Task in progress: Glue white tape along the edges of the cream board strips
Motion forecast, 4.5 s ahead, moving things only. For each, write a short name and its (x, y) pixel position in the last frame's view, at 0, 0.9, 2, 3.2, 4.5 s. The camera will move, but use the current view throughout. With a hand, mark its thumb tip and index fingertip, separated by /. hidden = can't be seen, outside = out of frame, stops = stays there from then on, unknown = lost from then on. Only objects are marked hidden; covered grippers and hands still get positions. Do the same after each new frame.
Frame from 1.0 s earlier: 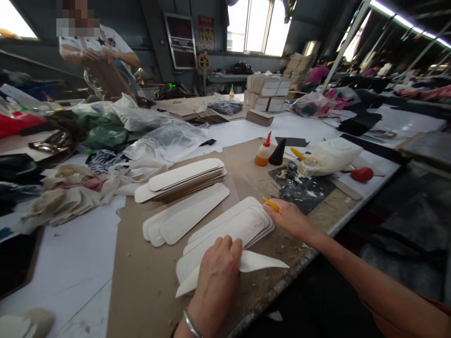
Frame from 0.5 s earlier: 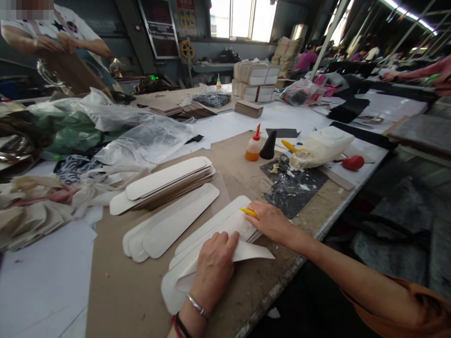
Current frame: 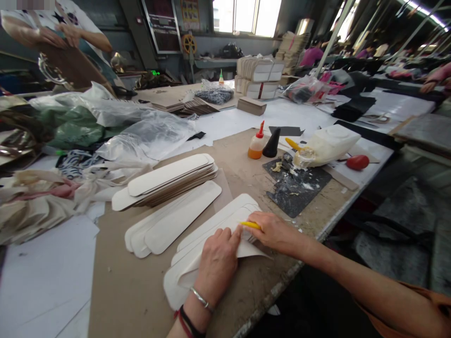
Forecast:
yellow-handled glue brush: (252, 226) (265, 220) (287, 214) (256, 206) (256, 207)
bunch of white tape strips: (229, 251) (229, 251) (228, 247) (226, 247) (151, 330)
cream board strip: (215, 249) (215, 249) (215, 249) (215, 249) (210, 259)
left hand: (226, 247)/(240, 230) (223, 251)/(236, 227) (229, 250)/(235, 235) (226, 251)/(236, 237) (149, 296)/(159, 299)
right hand: (248, 223)/(253, 230) (259, 208)/(261, 223) (279, 198)/(281, 216) (247, 215)/(254, 212) (248, 218)/(255, 215)

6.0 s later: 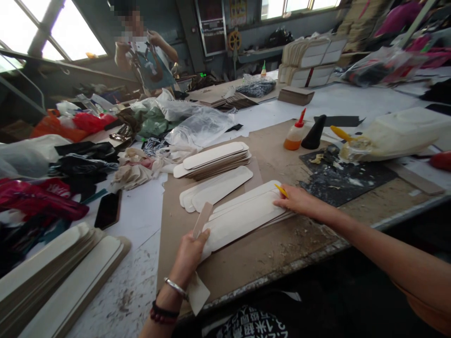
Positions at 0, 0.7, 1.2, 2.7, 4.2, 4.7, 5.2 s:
yellow-handled glue brush: (283, 192) (284, 192) (285, 192) (296, 212) (284, 193) (278, 193) (270, 156)
bunch of white tape strips: (197, 258) (198, 257) (199, 256) (186, 260) hidden hidden (166, 225)
cream board strip: (245, 220) (245, 217) (246, 220) (240, 219) (223, 215) (229, 223) (213, 186)
left hand: (211, 228)/(210, 236) (212, 231)/(211, 235) (211, 231)/(211, 234) (193, 232)/(201, 236) unknown
right hand: (276, 201)/(282, 199) (275, 202)/(282, 199) (277, 199)/(281, 198) (267, 201)/(284, 206) (257, 176)/(263, 178) (249, 180)/(263, 185) (254, 146)/(256, 154)

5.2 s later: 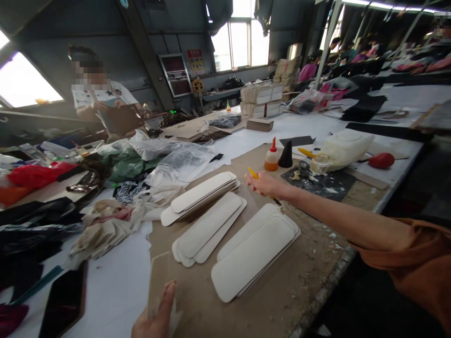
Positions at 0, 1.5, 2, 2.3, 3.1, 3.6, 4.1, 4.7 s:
yellow-handled glue brush: (262, 183) (330, 149) (324, 158) (314, 179) (270, 264) (311, 218) (289, 273) (279, 265)
bunch of white tape strips: (162, 296) hidden hidden (238, 334) (233, 331) (233, 323) (245, 321) (234, 326)
right hand: (244, 175)/(249, 183) (327, 154)/(326, 154) (319, 161)/(324, 163) unknown

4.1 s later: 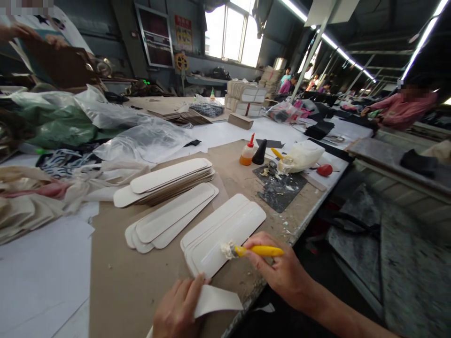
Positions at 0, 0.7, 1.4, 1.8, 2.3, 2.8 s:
yellow-handled glue brush: (252, 251) (244, 245) (242, 244) (293, 206) (273, 210) (260, 204)
bunch of white tape strips: (204, 300) (192, 306) (191, 305) (195, 304) (192, 306) (191, 304)
left hand: (203, 293)/(202, 275) (203, 285)/(205, 276) (203, 288)/(203, 275) (203, 288)/(204, 275) (204, 283)/(203, 277) (203, 280)/(200, 274)
right hand: (252, 246)/(247, 248) (238, 245)/(236, 246) (240, 240)/(239, 242) (285, 201)/(286, 205) (266, 210)/(269, 217) (249, 191)/(250, 205)

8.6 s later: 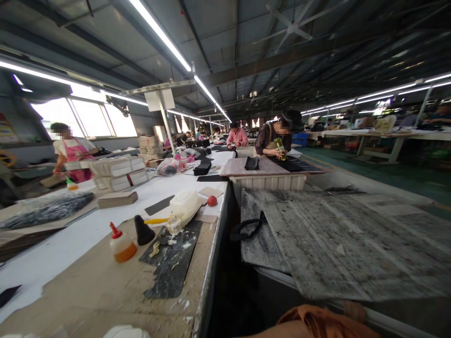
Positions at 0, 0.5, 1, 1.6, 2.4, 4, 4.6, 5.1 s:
yellow-handled glue brush: hidden hidden outside outside outside (118, 334) (117, 332) (133, 302)

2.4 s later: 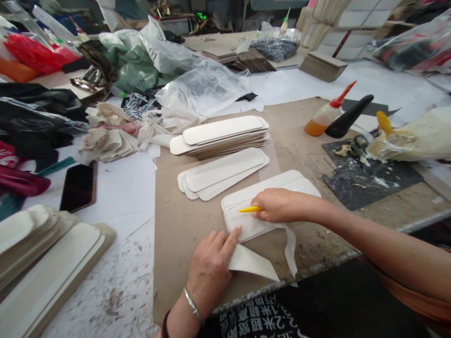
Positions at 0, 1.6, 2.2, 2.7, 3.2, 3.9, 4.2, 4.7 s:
yellow-handled glue brush: (255, 209) (313, 184) (313, 182) (327, 176) (330, 183) (339, 190) (360, 193) (377, 218)
bunch of white tape strips: (238, 258) hidden hidden hidden (243, 256) (211, 272) (209, 271) (208, 265)
cream board strip: (273, 210) (273, 210) (273, 210) (273, 210) (273, 210) (278, 218) (286, 218) (277, 234)
single white tape strip: (286, 231) (274, 217) (274, 215) (274, 215) (274, 215) (278, 220) (286, 220) (277, 235)
right hand: (256, 215)/(258, 216) (306, 188)/(306, 190) (307, 187)/(306, 189) (321, 180)/(323, 181) (318, 186)/(317, 190) (316, 194)/(323, 202) (331, 191)/(335, 198) (344, 199)/(341, 209)

